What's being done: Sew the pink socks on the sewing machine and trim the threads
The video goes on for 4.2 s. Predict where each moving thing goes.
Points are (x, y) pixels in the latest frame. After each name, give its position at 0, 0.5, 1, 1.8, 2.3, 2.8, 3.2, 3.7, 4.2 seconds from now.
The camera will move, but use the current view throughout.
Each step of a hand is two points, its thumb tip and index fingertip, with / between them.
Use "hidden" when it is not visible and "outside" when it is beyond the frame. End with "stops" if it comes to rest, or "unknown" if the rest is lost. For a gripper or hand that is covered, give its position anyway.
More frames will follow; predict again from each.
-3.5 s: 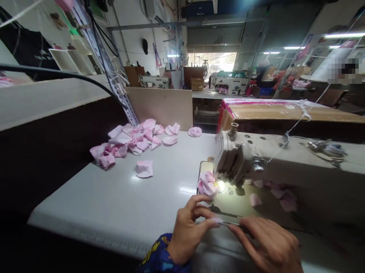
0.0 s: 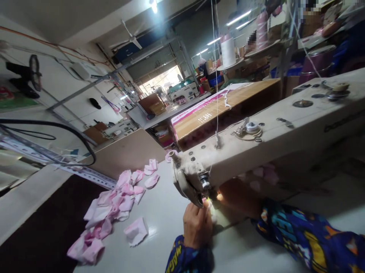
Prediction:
left hand: (203, 207)/(209, 201) (205, 210)/(212, 212) (204, 211)/(212, 214) (204, 208)/(210, 212) (205, 205)/(210, 204) (204, 209)/(213, 208) (205, 207)/(211, 214) (205, 212)/(214, 212) (204, 206)/(210, 206)
right hand: (215, 192)/(220, 195) (219, 194)/(227, 198) (220, 193)/(228, 198) (220, 195)/(231, 199) (218, 195)/(226, 195) stops

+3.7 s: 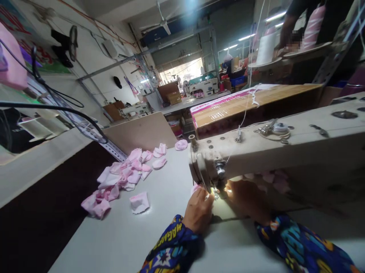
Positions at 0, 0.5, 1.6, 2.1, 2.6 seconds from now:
right hand: (222, 187)/(231, 194) (222, 191)/(230, 192) (221, 196)/(228, 202) stops

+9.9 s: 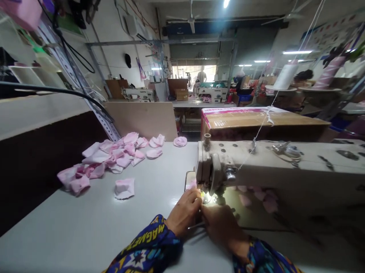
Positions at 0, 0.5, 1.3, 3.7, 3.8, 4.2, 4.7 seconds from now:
small pink sock piece: hidden hidden (209, 224) hidden (196, 237) (195, 230) (195, 226)
metal thread snips: hidden hidden (225, 228) hidden hidden (206, 228) (205, 224)
left hand: (202, 202)/(205, 206) (196, 197)/(204, 198) (213, 229)/(207, 215) (202, 239)/(206, 235) (199, 233)/(202, 233) (194, 229)/(196, 228) (194, 226)/(196, 231)
right hand: (206, 214)/(203, 217) (222, 210)/(216, 207) (208, 220)/(212, 230) unknown

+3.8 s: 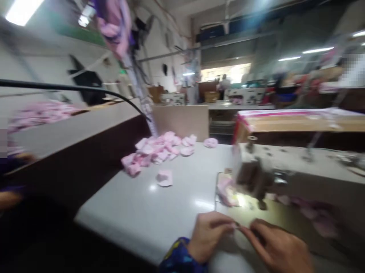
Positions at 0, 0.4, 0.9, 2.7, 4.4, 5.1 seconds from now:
small pink sock piece: (235, 227) (233, 220) (234, 218) (235, 195) (240, 205) (244, 194)
left hand: (239, 224)/(241, 226) (233, 220)/(233, 220) (233, 217)/(234, 223) (233, 193)/(233, 194) (235, 192)/(238, 195) (239, 191)/(242, 194)

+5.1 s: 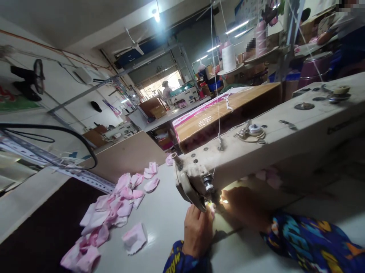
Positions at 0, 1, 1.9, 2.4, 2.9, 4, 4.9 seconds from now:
left hand: (207, 209)/(212, 209) (211, 214)/(215, 216) (211, 214)/(213, 220) (209, 214)/(213, 219) (208, 211)/(214, 215) (209, 219)/(216, 215) (211, 216)/(213, 220)
right hand: (222, 200)/(228, 201) (222, 200)/(230, 204) (223, 203)/(233, 206) (228, 204)/(235, 208) (221, 203)/(233, 207) (222, 207)/(235, 210) (219, 212)/(228, 209)

